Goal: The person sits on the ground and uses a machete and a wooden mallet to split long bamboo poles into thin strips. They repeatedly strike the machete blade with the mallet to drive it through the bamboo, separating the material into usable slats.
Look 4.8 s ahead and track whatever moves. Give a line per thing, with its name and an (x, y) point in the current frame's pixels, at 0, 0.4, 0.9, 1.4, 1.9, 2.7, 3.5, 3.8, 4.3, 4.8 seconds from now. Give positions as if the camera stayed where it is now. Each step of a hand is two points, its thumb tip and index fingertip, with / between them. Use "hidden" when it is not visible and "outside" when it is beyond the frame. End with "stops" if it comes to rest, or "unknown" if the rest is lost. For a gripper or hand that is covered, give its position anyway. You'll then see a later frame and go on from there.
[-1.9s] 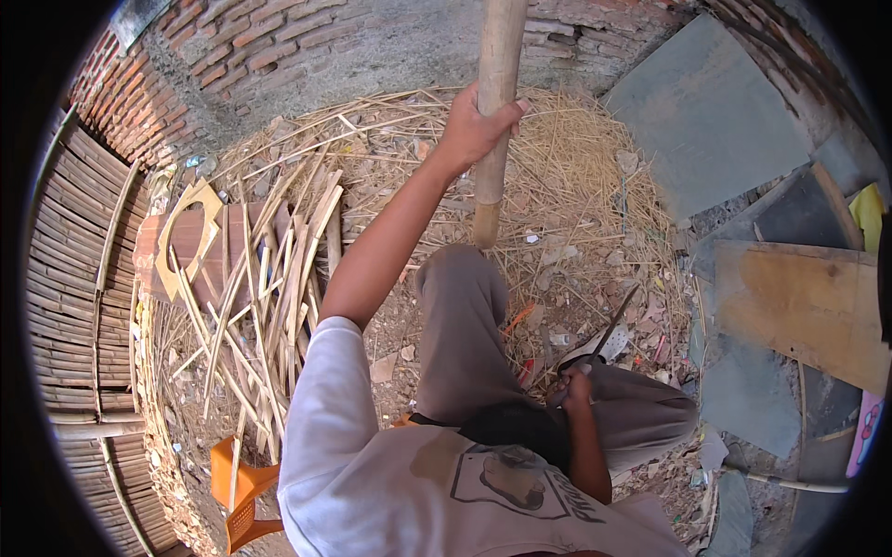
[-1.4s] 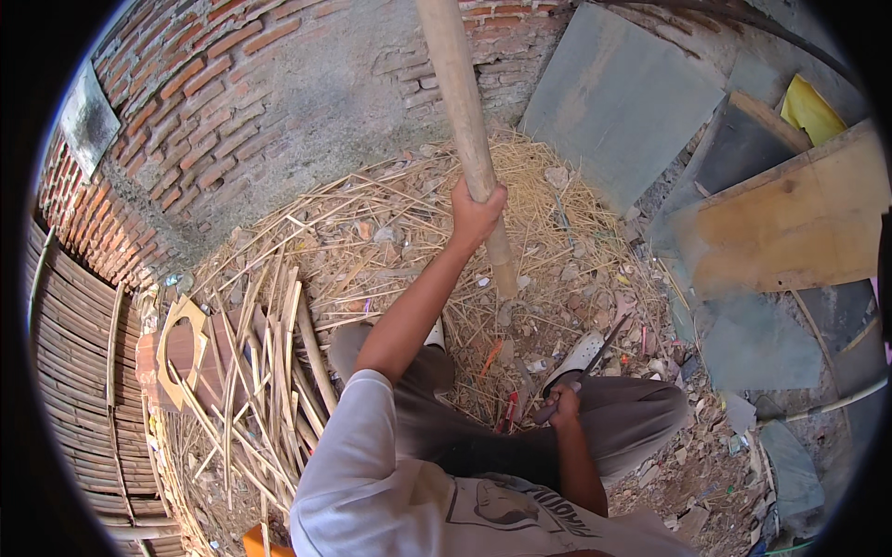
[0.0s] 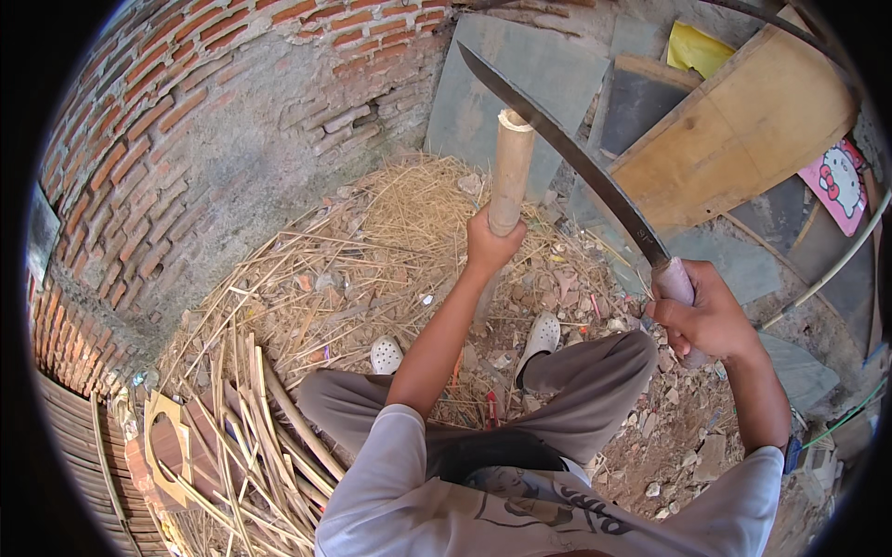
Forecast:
straight bamboo pole: (507, 195) (509, 207) (512, 209) (498, 210) (469, 170) (456, 233) (477, 226) (521, 254) (545, 213) (498, 209)
machete with purple handle: (592, 178) (694, 129) (588, 188) (579, 202) (479, 192) (473, 203) (512, 219) (593, 264) (566, 227) (437, 188)
left hand: (520, 224)/(515, 217) (523, 229)/(516, 219) (523, 238)/(518, 231) (516, 242)/(510, 235) (500, 377)/(455, 263) (418, 138)/(448, 155) (442, 130)/(482, 147) (531, 159)/(544, 163) (615, 458)/(534, 300) (455, 351)/(388, 246)
right hand: (651, 308)/(666, 302) (678, 255)/(694, 261) (628, 323)/(639, 314) (605, 335)/(623, 326) (454, 247)/(459, 273) (480, 260)/(462, 280) (513, 281)/(481, 313) (603, 339)/(546, 360) (560, 246)/(507, 286) (422, 200)/(370, 234)

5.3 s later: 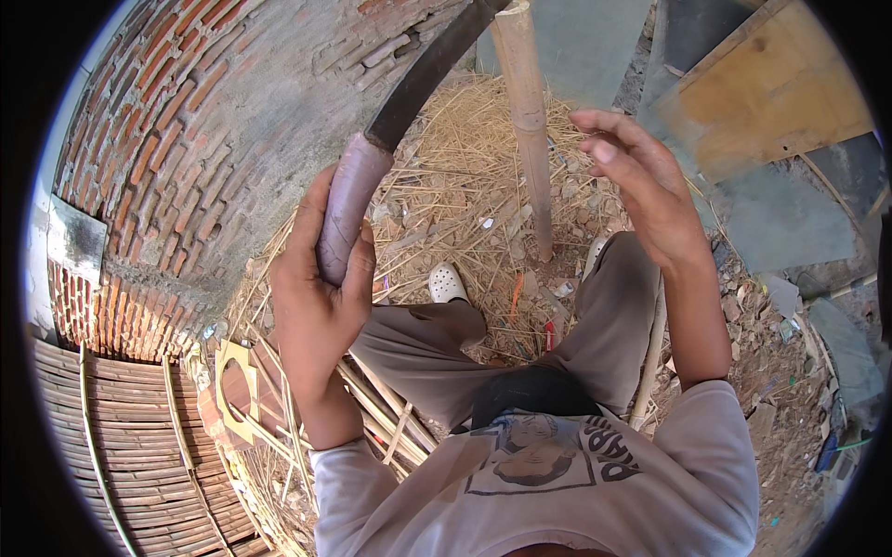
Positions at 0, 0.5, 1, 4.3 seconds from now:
straight bamboo pole: (530, 125) (543, 102) (556, 104) (506, 160)
machete with purple handle: (404, 104) (408, 51) (449, 27) (402, 105)
bamboo stick mallet: (649, 365) (650, 351) (864, 236) (793, 178)
left hand: (360, 239)/(335, 174) (341, 183)/(317, 124) (344, 154)/(343, 89) (351, 171)/(350, 143)
right hand: (602, 153)/(581, 134) (620, 404)/(646, 404) (851, 212)/(854, 213) (743, 306)/(739, 245)

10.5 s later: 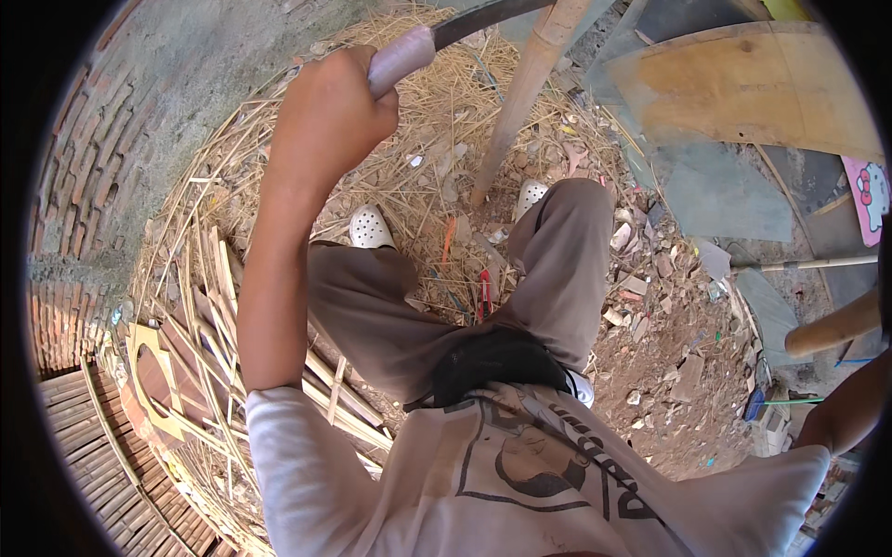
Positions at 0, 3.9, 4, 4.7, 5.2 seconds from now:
straight bamboo pole: (521, 91) (439, 55) (430, 59) (392, 92) (407, 85)
machete with purple handle: (453, 31) (384, 22) (371, 33) (333, 70) (351, 70)
bamboo stick mallet: hidden hidden (751, 284) (739, 197) (736, 202)
left hand: (377, 90)/(370, 76) (264, 83)/(262, 79) (260, 86)/(256, 83) (238, 119)/(232, 124) (247, 129)/(236, 137)

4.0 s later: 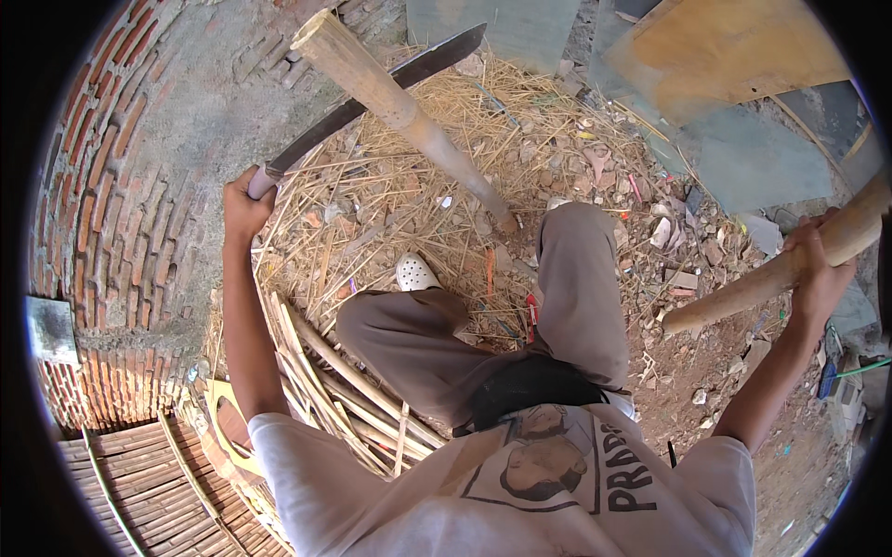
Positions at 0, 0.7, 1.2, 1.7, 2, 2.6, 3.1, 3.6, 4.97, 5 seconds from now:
straight bamboo pole: (411, 118) (389, 157) (396, 150) (444, 86) (441, 81) (449, 99) (467, 85) (451, 115) (415, 101) (418, 97)
machete with purple handle: (348, 111) (328, 154) (341, 154) (370, 82) (363, 73) (370, 91) (384, 70) (376, 84) (464, 142) (473, 141)
bamboo stick mallet: (787, 272) (732, 206) (731, 199) (752, 158) (846, 222) (864, 304) (775, 187) (636, 197) (652, 304) (617, 223)
left hand: (268, 186)/(265, 184) (259, 219)/(254, 224) (266, 231)/(259, 239) (295, 179)/(287, 174) (296, 161)/(292, 151) (292, 175)/(289, 160) (294, 164)/(290, 147) (312, 159)/(308, 147) (536, 196)/(531, 201) (544, 196)/(537, 199)
right hand: (804, 228)/(813, 220) (666, 262)/(680, 255) (672, 259)/(683, 247) (690, 269)/(695, 261) (868, 198)/(871, 182) unknown

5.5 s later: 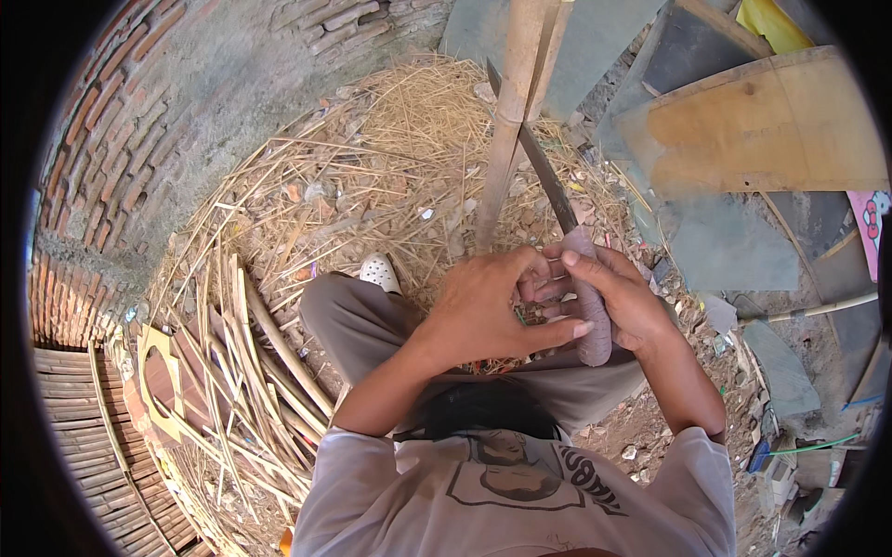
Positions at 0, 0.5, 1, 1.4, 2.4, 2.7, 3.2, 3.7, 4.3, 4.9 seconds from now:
straight bamboo pole: (509, 118) (491, 182) (506, 138) (537, 99) (424, 120) (419, 127) (482, 103) (522, 119) (486, 115) (517, 115)
machete with purple handle: (555, 195) (551, 250) (509, 262) (530, 235) (371, 127) (363, 126) (432, 111) (465, 128) (434, 132) (459, 117)
bamboo stick mallet: (602, 272) (602, 272) (602, 272) (602, 272) (571, 354) (575, 354) (651, 289) (684, 274) (613, 281) (637, 242)
left hand: (564, 329)/(541, 268) (617, 9)/outside outside (556, 114)/(480, 50) (333, 221)/(314, 217) (326, 231)/(308, 230) (362, 188)/(347, 181) (386, 194)/(373, 178) (357, 203)/(338, 203) (392, 161)/(376, 158)
right hand: (575, 251)/(554, 258) (534, 324)/(546, 329) (462, 348)/(480, 338) (496, 293)/(506, 297) (557, 379)/(569, 386) (565, 377)/(562, 381) (634, 334)/(642, 327) (724, 260)/(674, 264) (610, 355)/(613, 340) (640, 348)/(643, 327)

